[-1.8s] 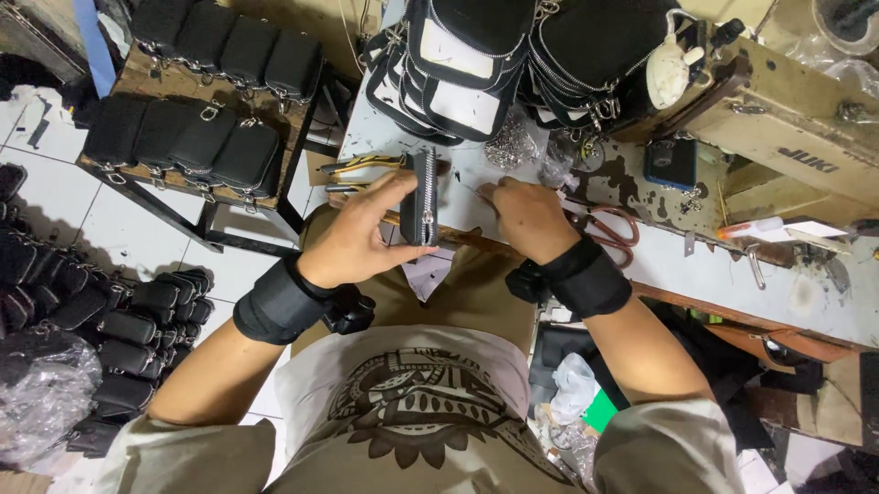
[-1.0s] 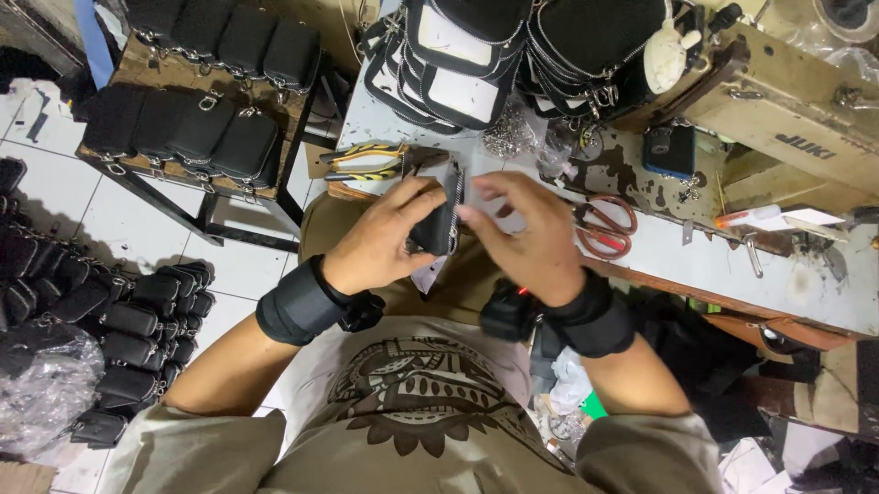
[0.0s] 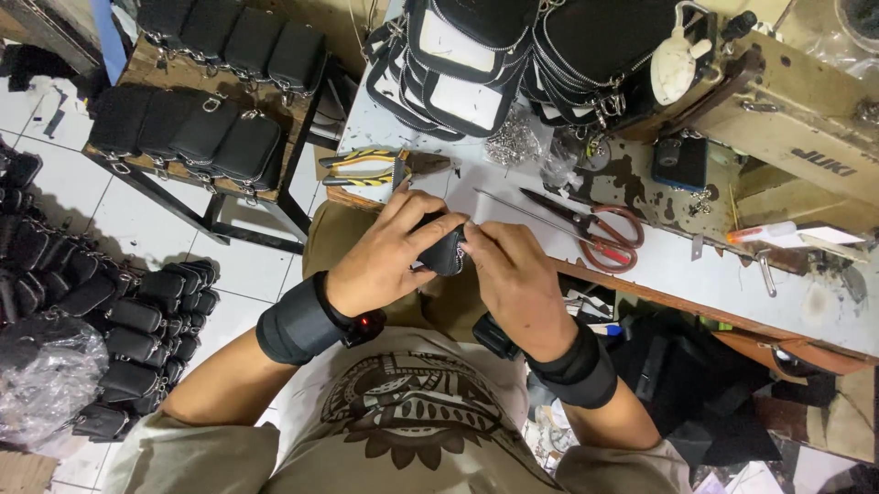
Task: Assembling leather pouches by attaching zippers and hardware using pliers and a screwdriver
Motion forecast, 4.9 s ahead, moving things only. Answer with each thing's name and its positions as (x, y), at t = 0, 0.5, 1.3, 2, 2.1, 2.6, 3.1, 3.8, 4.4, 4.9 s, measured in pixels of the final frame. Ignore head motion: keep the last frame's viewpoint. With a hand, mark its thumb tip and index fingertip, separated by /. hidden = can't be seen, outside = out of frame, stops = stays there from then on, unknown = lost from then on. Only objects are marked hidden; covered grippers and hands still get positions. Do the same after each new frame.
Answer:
closed black zipper pouch: (442, 244) (432, 238) (434, 239) (441, 242) (441, 243) (439, 246) (439, 241) (393, 188) (427, 209) (440, 225)
long red-handled screwdriver: (552, 225) (552, 225) (552, 225) (552, 225) (552, 225) (552, 225) (552, 225) (552, 225) (571, 248) (543, 259)
left hand: (431, 272)/(462, 219) (426, 270)/(450, 212) (425, 271)/(453, 206) (440, 272)/(463, 204) (445, 271)/(467, 206) (439, 278)/(463, 202) (451, 279)/(463, 219) (442, 243)/(425, 161) (459, 256)/(446, 191) (476, 266)/(456, 204)
right hand: (470, 246)/(461, 231) (476, 233)/(450, 215) (463, 238)/(452, 204) (452, 255)/(468, 228) (457, 251)/(467, 224) (478, 238)/(458, 218) (438, 274)/(467, 206) (514, 213)/(504, 191) (545, 238)/(521, 231) (517, 252)/(498, 251)

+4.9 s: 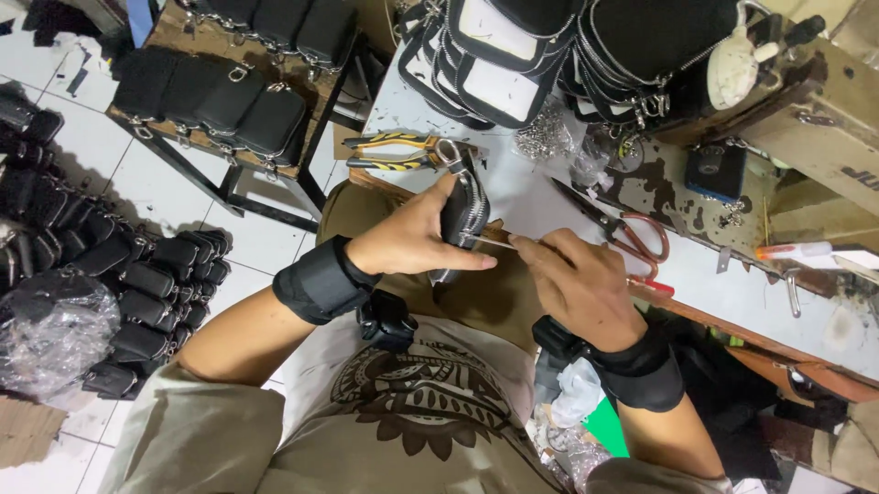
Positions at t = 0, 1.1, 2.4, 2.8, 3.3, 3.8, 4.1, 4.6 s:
closed black zipper pouch: (463, 220) (471, 272) (469, 258) (467, 269) (467, 267) (468, 267) (471, 263) (473, 251)
long red-handled screwdriver: (566, 262) (626, 249) (626, 222) stops
left hand: (497, 264)/(480, 199) (452, 313)/(479, 265) (448, 285)/(481, 238) (448, 290)/(485, 249) (450, 290)/(484, 246) (454, 277)/(477, 247) (449, 261)/(486, 234) (459, 252)/(494, 218)
right hand: (538, 253)/(519, 251) (554, 187)/(573, 210) (497, 245)/(499, 230) (487, 251)/(492, 238) (487, 245)/(500, 240) (484, 241)/(487, 230) (494, 238)/(493, 224) (485, 253)/(498, 233)

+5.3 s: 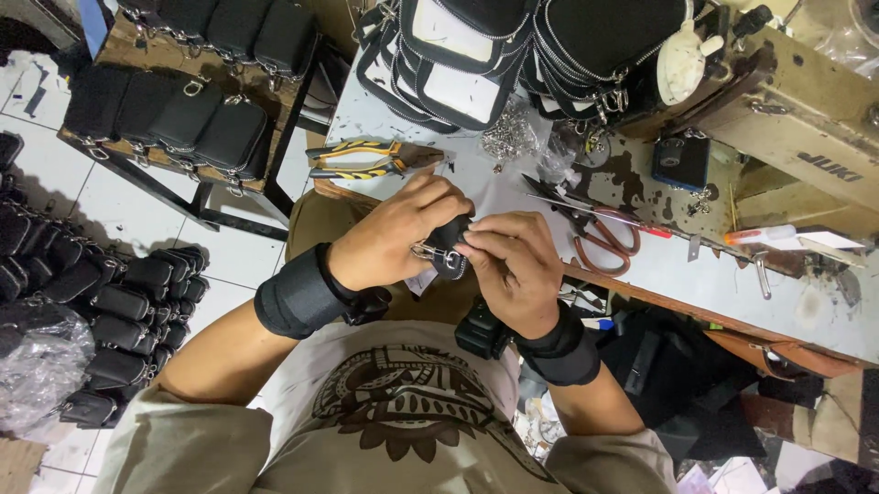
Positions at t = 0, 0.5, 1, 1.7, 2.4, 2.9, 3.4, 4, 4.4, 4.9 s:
closed black zipper pouch: (448, 247) (452, 248) (440, 244) (430, 233) (413, 222) (404, 216) (405, 215) (418, 231) (428, 235) (421, 240)
long red-handled screwdriver: (599, 214) (599, 214) (599, 214) (599, 214) (620, 209) (596, 255) (583, 272) (595, 276) (569, 284) (588, 272)
left hand: (444, 262)/(469, 214) (448, 259)/(472, 211) (417, 264)/(450, 213) (401, 255)/(446, 204) (388, 246)/(430, 192) (392, 213)/(427, 202) (403, 212)/(433, 207) (395, 247)/(440, 205) (418, 253)/(460, 220) (414, 267)/(453, 205)
right hand: (460, 242)/(466, 235) (470, 232)/(479, 225) (453, 231)/(451, 216) (519, 228)/(508, 203) (590, 203)/(590, 208) (540, 246)/(505, 233) (525, 249)/(489, 234) (521, 251)/(497, 237) (489, 246)/(477, 228) (514, 244)/(488, 232)

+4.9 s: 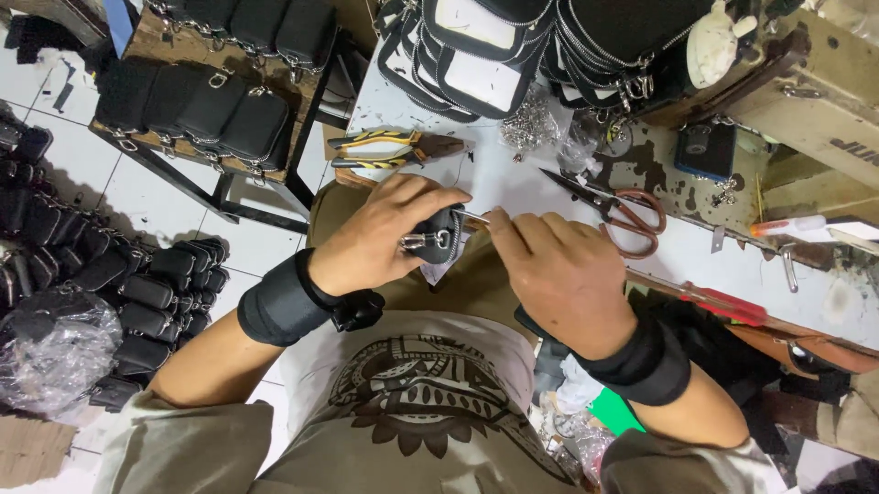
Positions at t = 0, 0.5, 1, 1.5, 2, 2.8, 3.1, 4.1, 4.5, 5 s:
closed black zipper pouch: (434, 232) (415, 214) (395, 203) (379, 213) (379, 221) (296, 248) (259, 253) (139, 135) (65, 84) (38, 73)
long red-handled screwdriver: (604, 263) (651, 243) (687, 212) (618, 175) (592, 184) stops
left hand: (427, 260)/(466, 197) (431, 259)/(424, 185) (427, 255)/(418, 169) (422, 244)/(413, 181) (418, 210)/(411, 153) (334, 224)/(305, 172) (286, 199)/(298, 178) (204, 165)/(129, 120) (127, 111)/(41, 70) (97, 119)/(31, 68)
right hand: (528, 236)/(501, 223) (587, 216)/(576, 219) (622, 209)/(613, 199) (606, 205)/(587, 191) (471, 250)/(474, 197) (388, 303)/(378, 260) (360, 290)/(347, 263) (426, 244)/(418, 214) (426, 247)/(421, 226) (424, 236)/(420, 223)

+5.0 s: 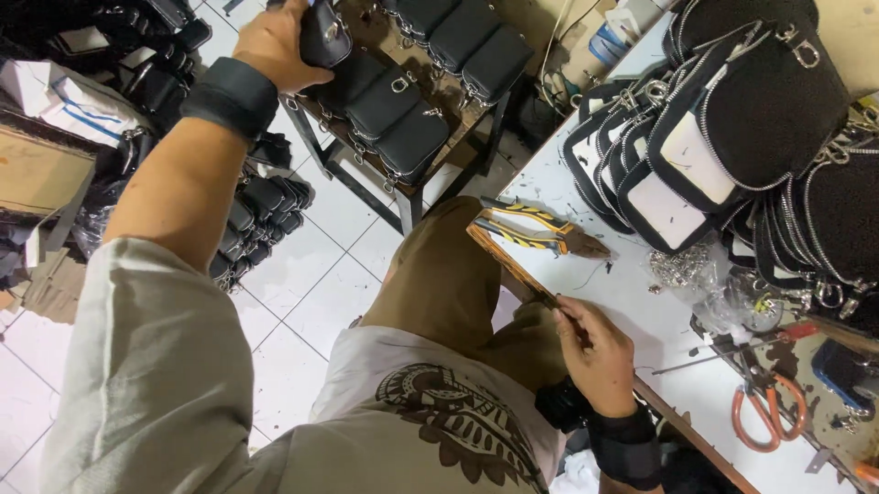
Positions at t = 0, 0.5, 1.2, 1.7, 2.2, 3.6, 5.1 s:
closed black zipper pouch: (324, 33) (347, 64) (389, 76) (436, 90) stops
unzipped pouch with white lining: (749, 117) (749, 117) (749, 117) (751, 113) (826, 218) (670, 277) (706, 270)
left hand: (328, 77)/(306, 18) (360, 87)/(330, 53) (612, 103)/(639, 46) (694, 143)/(696, 140) (761, 133)/(782, 142) (620, 243)/(630, 220) (731, 244)/(730, 254)
right hand: (559, 317)/(558, 302) (557, 316)/(555, 299) (565, 309)/(565, 295) (608, 340)/(613, 325) (746, 371)/(785, 343) (718, 334)/(732, 319) (628, 305)/(629, 308)

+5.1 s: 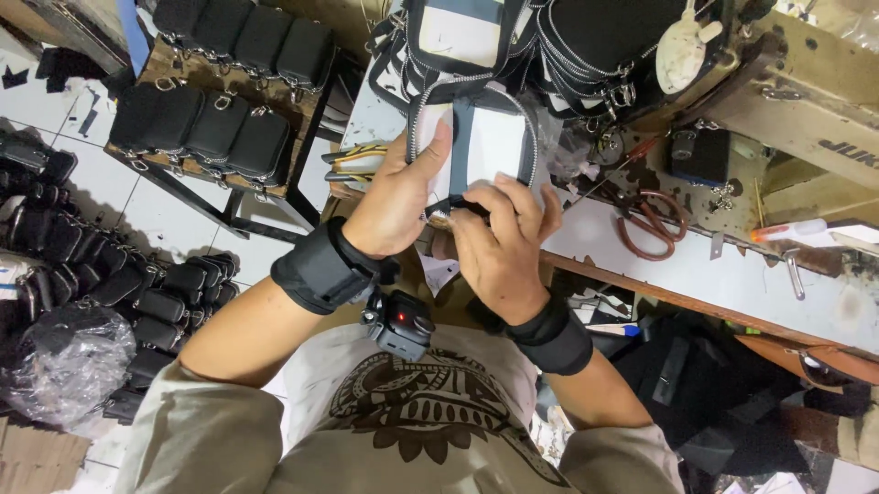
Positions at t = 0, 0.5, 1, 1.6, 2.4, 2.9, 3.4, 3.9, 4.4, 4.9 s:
scissors with reddish handles: (630, 211) (630, 211) (630, 211) (630, 211) (636, 223) (700, 258) (588, 271) (576, 269) (668, 231) (667, 233)
unzipped pouch with white lining: (471, 148) (459, 132) (460, 135) (447, 137) (459, 134) (457, 133) (473, 143) (471, 145) (455, 141) (489, 156)
left hand: (448, 115)/(468, 123) (426, 101)/(446, 117) (423, 112)/(449, 109) (403, 100)/(433, 79) (378, 102)/(406, 75) (379, 102)/(407, 78) (395, 105)/(421, 86) (397, 107)/(421, 92) (383, 106)/(397, 75) (445, 128)/(469, 98)
right hand: (449, 214)/(456, 216) (461, 209)/(470, 214) (465, 205)/(455, 207) (517, 232)/(519, 227) (639, 240)/(650, 218) (698, 299)/(724, 262) (582, 292)/(598, 256) (573, 289)/(583, 255) (660, 257)/(689, 224) (569, 232)/(576, 221)

